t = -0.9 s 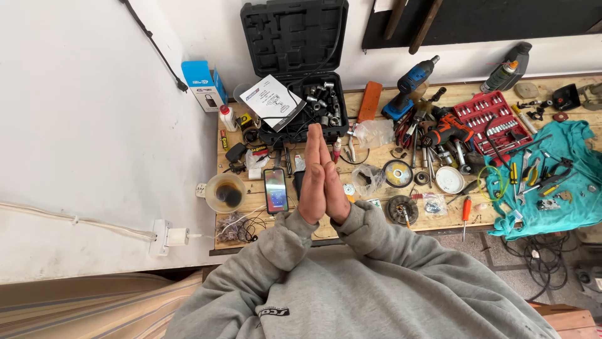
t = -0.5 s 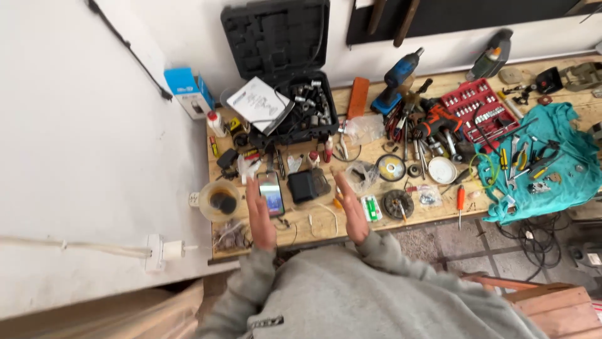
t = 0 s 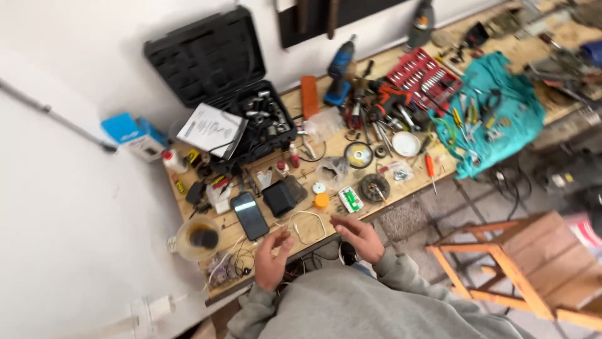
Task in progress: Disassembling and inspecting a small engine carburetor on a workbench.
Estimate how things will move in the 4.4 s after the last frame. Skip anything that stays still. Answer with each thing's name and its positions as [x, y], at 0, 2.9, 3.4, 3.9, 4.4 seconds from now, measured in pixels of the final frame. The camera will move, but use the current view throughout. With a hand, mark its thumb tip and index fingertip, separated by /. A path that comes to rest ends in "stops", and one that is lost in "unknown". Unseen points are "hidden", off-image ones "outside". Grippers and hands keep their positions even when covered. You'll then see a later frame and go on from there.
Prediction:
right hand: [339, 230]/[333, 218] [538, 131]/[527, 132] [542, 155]/[539, 157] [539, 164]/[541, 168] [529, 160]/[531, 163]

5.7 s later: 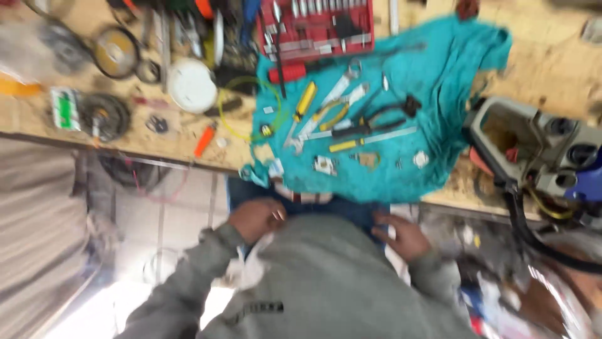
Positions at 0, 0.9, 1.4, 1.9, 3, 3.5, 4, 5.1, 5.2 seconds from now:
silver carburetor body: [325, 166] [325, 166] [325, 166] [325, 166] [325, 166] [315, 158] [314, 160] [329, 176] [329, 177]
left hand: [282, 222]/[281, 217] [287, 250]/[286, 247] [306, 251]/[305, 248] [279, 234]/[278, 229] [313, 222]/[315, 208] [321, 201]/[330, 180] [318, 203]/[325, 184] [318, 209]/[319, 194] [318, 209]/[319, 194]
right hand: [378, 230]/[379, 217] [353, 236]/[355, 236] [381, 230]/[385, 229] [395, 218]/[395, 219] [399, 229]/[399, 232] [402, 233]/[403, 236] [403, 232]/[403, 233] [365, 214]/[373, 199] [365, 213]/[371, 198]

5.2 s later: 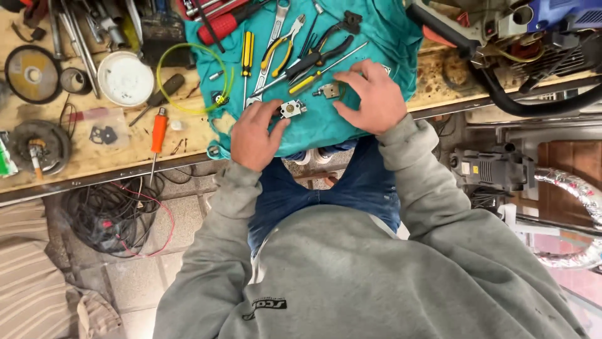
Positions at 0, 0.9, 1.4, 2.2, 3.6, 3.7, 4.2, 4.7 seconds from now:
brass carburetor cover plate with screw: [330, 90] [330, 90] [330, 90] [330, 90] [333, 92] [333, 93] [336, 94] [322, 99]
left hand: [286, 121]/[281, 102] [290, 120]/[286, 107] [288, 116]/[284, 105] [283, 116]/[277, 99] [294, 128]/[294, 113] [294, 128]/[293, 113] [298, 135]/[284, 113] [292, 105]/[288, 83]
right hand: [338, 103]/[336, 75] [323, 114]/[320, 96] [326, 113]/[324, 98] [338, 110]/[336, 94] [337, 95]/[336, 81] [337, 93]/[336, 82] [339, 94]/[337, 82] [323, 91]/[322, 85]

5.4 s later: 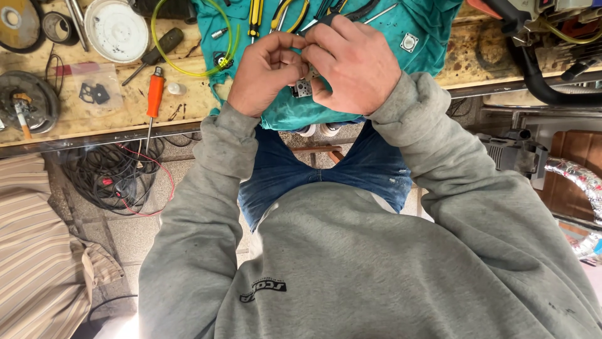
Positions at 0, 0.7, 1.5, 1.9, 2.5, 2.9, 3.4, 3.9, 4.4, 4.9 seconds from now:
left hand: [299, 73]/[303, 46] [297, 69]/[299, 41] [298, 70]/[298, 46] [298, 71]/[299, 46] [298, 70]/[300, 46] [298, 71]/[300, 47] [295, 70]/[298, 47] [291, 59]/[297, 44] [295, 68]/[299, 45] [294, 65]/[297, 44]
right hand: [315, 72]/[308, 51] [324, 66]/[320, 49] [313, 70]/[316, 63] stops

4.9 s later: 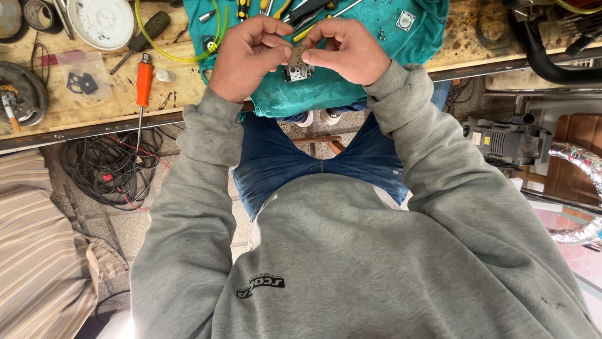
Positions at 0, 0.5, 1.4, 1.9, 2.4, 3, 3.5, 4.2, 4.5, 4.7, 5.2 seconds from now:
brass carburetor cover plate with screw: [295, 57] [295, 58] [294, 59] [295, 46] [294, 48] [297, 38] [300, 42] [298, 54] [300, 52] [298, 53] [318, 53]
left hand: [285, 55]/[288, 32] [284, 58]/[288, 36] [283, 56]/[286, 39] [284, 43]/[284, 26] [284, 46]/[288, 26] [285, 46]/[286, 16] [291, 64]/[284, 25] [295, 66]/[293, 50] [295, 63]/[293, 51] [293, 65]/[292, 54] [277, 86]/[272, 70]
right hand: [306, 58]/[306, 52] [305, 60]/[305, 52] [306, 62]/[302, 48] [309, 53]/[310, 45] [302, 61]/[302, 48] [304, 56]/[308, 39] [306, 59]/[311, 41] [307, 68]/[310, 50] [306, 64]/[309, 48] [308, 65]/[310, 51] [326, 66]/[326, 49]

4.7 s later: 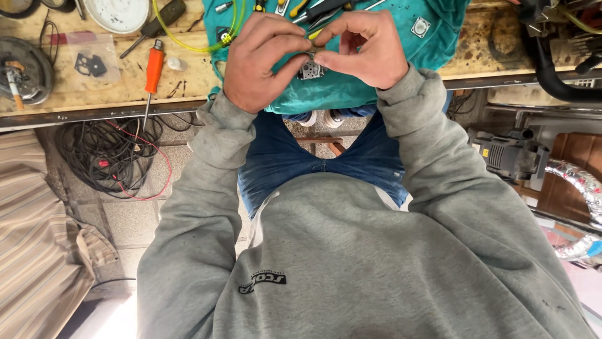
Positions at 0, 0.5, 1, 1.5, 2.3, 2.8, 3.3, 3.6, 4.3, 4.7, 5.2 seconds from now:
silver carburetor body: [311, 71] [311, 71] [311, 71] [312, 71] [315, 73] [312, 73] [312, 71] [315, 70] [322, 67] [328, 69] [315, 75]
brass carburetor cover plate with screw: [312, 47] [331, 50] [325, 51] [318, 51] [319, 52] [319, 54] [317, 55] [316, 54] [324, 49] [322, 48] [319, 71]
left hand: [308, 58]/[308, 46] [288, 80]/[284, 63] [299, 89]/[293, 67] [305, 83]/[299, 76] [310, 85]/[307, 78] [309, 84]/[305, 75] [306, 81]/[303, 71] [305, 81]/[303, 71] [300, 80]/[299, 69] [309, 66]/[306, 54] [310, 87]/[302, 74]
right hand: [320, 61]/[323, 46] [337, 63]/[339, 46] [333, 63]/[335, 49] [327, 63]/[327, 49] [329, 62]/[330, 49] [328, 65]/[330, 50] [325, 66]/[328, 52] [326, 65]/[326, 50] [337, 56]/[334, 47] [329, 59]/[333, 45] [321, 88]/[331, 71]

